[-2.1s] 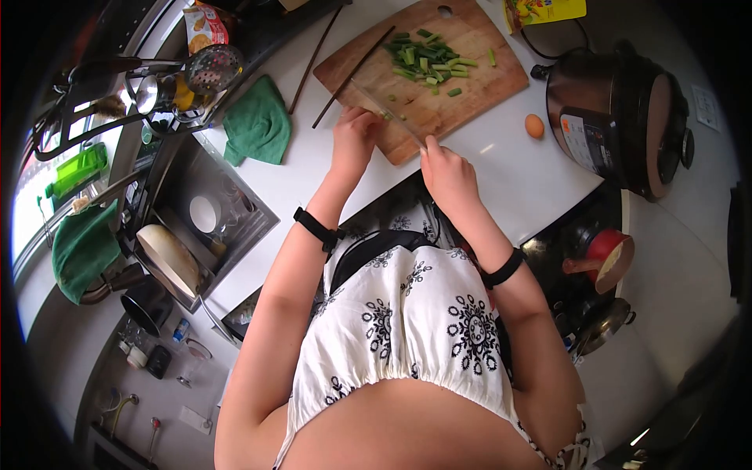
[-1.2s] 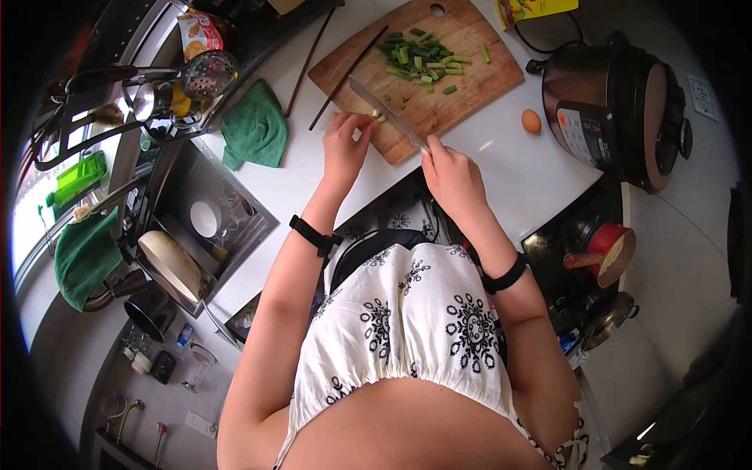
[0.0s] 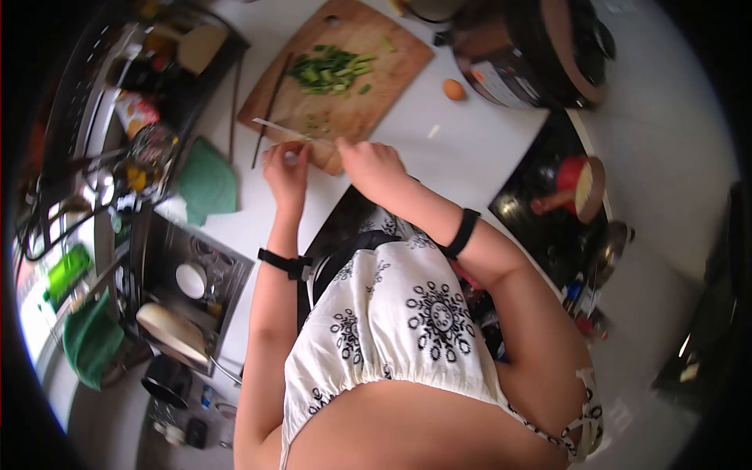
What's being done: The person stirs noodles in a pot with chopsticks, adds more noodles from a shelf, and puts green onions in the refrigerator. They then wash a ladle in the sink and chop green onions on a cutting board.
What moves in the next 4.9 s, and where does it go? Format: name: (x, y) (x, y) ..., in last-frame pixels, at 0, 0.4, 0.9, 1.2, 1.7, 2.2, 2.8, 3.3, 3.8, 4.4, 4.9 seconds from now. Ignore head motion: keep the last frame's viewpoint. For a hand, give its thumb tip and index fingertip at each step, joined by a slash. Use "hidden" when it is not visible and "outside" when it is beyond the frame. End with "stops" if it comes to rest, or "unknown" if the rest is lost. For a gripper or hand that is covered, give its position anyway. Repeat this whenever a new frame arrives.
steel cleaver with dark handle: (302, 135) (309, 140) (314, 142) (319, 142) (316, 140) (310, 141) (302, 139) (304, 140) (298, 132) (299, 123) (312, 139)
left hand: (305, 149)/(299, 148) (274, 119)/(257, 114) (302, 82)/(298, 52) (314, 87)/(311, 57) (314, 89)/(309, 63) (294, 88)/(286, 61) (291, 87)/(286, 62) (292, 91)/(286, 64) (286, 146)/(273, 134) (297, 145)/(286, 133) (246, 151)/(240, 149)
right hand: (351, 158)/(350, 151) (355, 169)/(348, 151) (350, 168)/(350, 159) (352, 167)/(351, 160) (347, 162)/(345, 154) (340, 160)/(340, 157) (330, 154)/(330, 150) (328, 156)/(330, 148) (327, 153)/(332, 145) (332, 145)/(339, 143) (361, 152)/(345, 133)

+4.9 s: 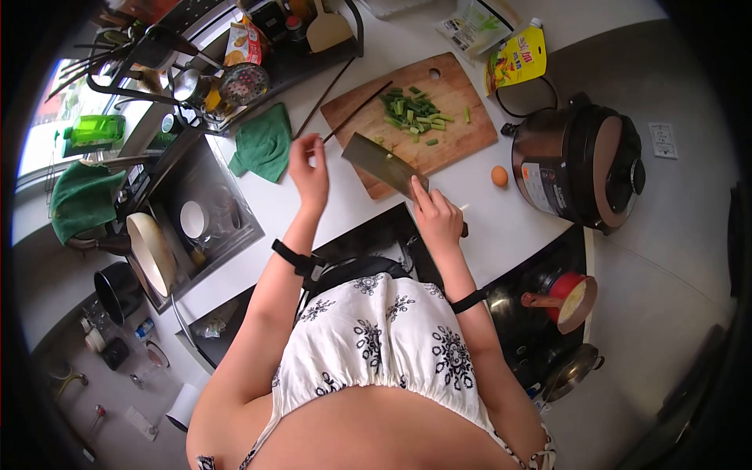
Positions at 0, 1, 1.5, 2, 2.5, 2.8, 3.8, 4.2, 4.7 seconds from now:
steel cleaver with dark handle: (385, 166) (413, 189) (438, 186) (390, 184) (396, 161) (389, 171) (376, 164) stops
green onion segment: hidden hidden (379, 105) (326, 131) (346, 164) (359, 163) (358, 161) hidden hidden
left hand: (326, 141)/(322, 136) (378, 119)/(382, 112) (374, 124)/(377, 116) (327, 139)/(322, 109) (344, 164)/(343, 163) (364, 167)/(358, 161) (359, 169)/(357, 162) (356, 173)/(355, 170) (357, 174)/(358, 171)
right hand: (419, 200)/(415, 177) (440, 220)/(438, 201) (452, 229)/(454, 210) (426, 210)/(420, 196) (425, 190)/(419, 179) (420, 204)/(416, 189) (413, 202)/(411, 187) (413, 196)/(409, 185) (408, 191)/(412, 186)

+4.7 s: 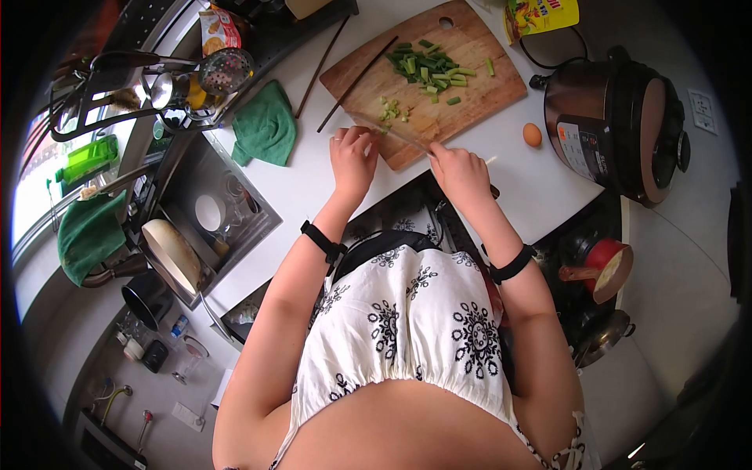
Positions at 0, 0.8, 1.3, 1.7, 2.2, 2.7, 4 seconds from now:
right hand: (432, 158)/(436, 151) (428, 160)/(435, 161) (421, 161)/(429, 164) (424, 163)/(433, 168) (420, 164)/(429, 169) stops

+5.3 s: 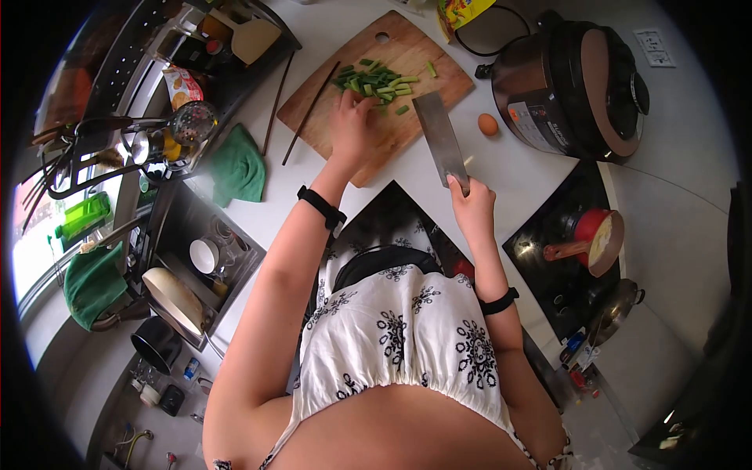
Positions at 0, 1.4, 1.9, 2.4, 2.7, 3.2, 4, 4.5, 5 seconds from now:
steel cleaver with dark handle: hidden (430, 144) (357, 168) (361, 143) (357, 146) (357, 153) stops
pale green onion segment: hidden (380, 90) (293, 153) (333, 159) (340, 152) (344, 150) stops
left hand: (372, 113)/(376, 101) (377, 97)/(382, 87) (286, 151)/(295, 146) (334, 162)/(327, 160) (342, 157)/(336, 154) (341, 158)/(339, 156) (342, 161)/(341, 159) stops

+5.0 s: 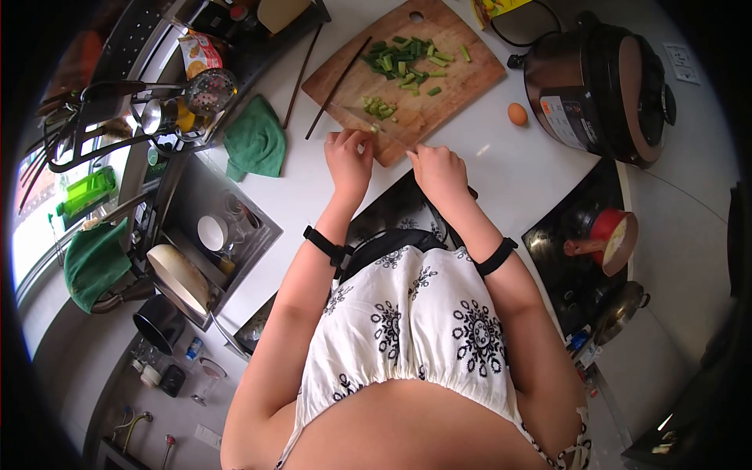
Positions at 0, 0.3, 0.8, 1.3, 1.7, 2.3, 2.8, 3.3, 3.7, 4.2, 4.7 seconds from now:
steel cleaver with dark handle: (378, 130) (377, 121) (374, 129) (375, 123) (372, 125) (379, 112) (398, 110) (389, 152) (382, 151) (381, 144) (407, 154)
tiny green onion slice: hidden hidden hidden hidden (345, 122) (345, 122) (316, 136) (292, 148) (292, 139) hidden hidden
left hand: (369, 141)/(369, 136) (371, 140)/(369, 136) (370, 139)/(368, 136) (371, 138)/(369, 135) (371, 138)/(370, 135) (369, 135)/(369, 132) (318, 153)/(314, 139) (294, 157)/(294, 148) (294, 145)/(294, 139) (379, 110)/(380, 97) (376, 101)/(374, 88)
right hand: (411, 154)/(421, 160) (408, 149)/(419, 157) (413, 157)/(426, 163) (406, 150)/(418, 158) (408, 153)/(421, 162) (406, 138)/(411, 144) (433, 142)/(435, 133) (431, 163)/(425, 148) (421, 162)/(414, 145) (423, 154)/(414, 138) (447, 171)/(441, 153)

